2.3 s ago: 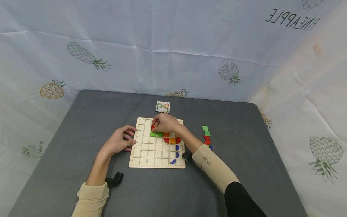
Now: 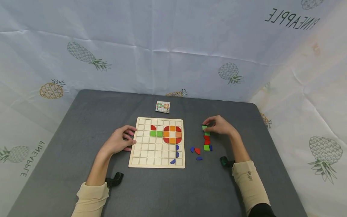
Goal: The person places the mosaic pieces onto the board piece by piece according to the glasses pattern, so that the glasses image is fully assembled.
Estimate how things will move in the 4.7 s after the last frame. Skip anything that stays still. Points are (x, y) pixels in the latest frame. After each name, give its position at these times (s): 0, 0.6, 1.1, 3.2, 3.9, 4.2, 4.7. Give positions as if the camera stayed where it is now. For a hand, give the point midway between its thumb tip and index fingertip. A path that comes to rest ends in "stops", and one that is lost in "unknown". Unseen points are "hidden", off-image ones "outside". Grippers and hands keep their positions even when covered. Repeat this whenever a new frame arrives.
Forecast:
green square tile: (204, 128) (205, 125) (205, 124) (148, 127) stops
right hand: (204, 129) (204, 126) (207, 126) (145, 129) (146, 129) (149, 129) (156, 126)

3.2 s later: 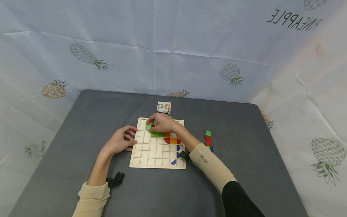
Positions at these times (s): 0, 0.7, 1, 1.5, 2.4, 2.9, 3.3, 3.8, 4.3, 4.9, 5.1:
right hand: (146, 129) (147, 130) (150, 129) (157, 127) (195, 129) (206, 138) (208, 141) stops

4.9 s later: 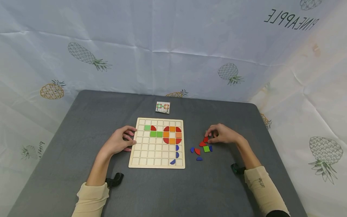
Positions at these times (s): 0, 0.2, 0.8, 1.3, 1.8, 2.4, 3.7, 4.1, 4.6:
red quarter-circle tile: (205, 140) (206, 139) (206, 140) (193, 134) (164, 127) (141, 127) stops
right hand: (208, 141) (207, 141) (207, 141) (193, 136) (164, 129) (141, 128) (150, 125) (166, 125) (188, 133)

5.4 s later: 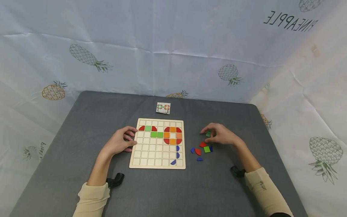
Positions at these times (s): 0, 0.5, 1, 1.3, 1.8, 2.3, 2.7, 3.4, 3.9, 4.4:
green square tile: (208, 134) (209, 135) (208, 135) (202, 132) (182, 131) (160, 131) (146, 133) (141, 134) stops
right hand: (204, 138) (209, 137) (208, 137) (202, 135) (181, 133) (158, 133) (143, 135) (138, 135) (139, 135) (150, 132)

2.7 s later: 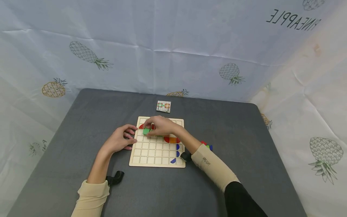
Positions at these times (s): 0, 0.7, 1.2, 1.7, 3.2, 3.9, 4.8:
red quarter-circle tile: (204, 142) (204, 142) (204, 142) (204, 142) (204, 142) (202, 139) (183, 133)
right hand: (143, 134) (138, 134) (139, 134) (150, 131) (204, 146) (203, 141) (182, 136)

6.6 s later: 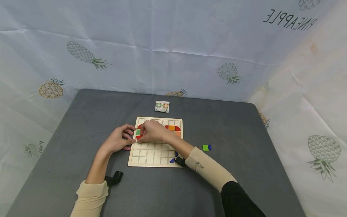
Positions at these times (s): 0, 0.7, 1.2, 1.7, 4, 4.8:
lime green square tile: (205, 148) (205, 148) (205, 148) hidden (205, 148) (192, 140)
right hand: (138, 141) (135, 140) (137, 141) (149, 137) (206, 152) (191, 144)

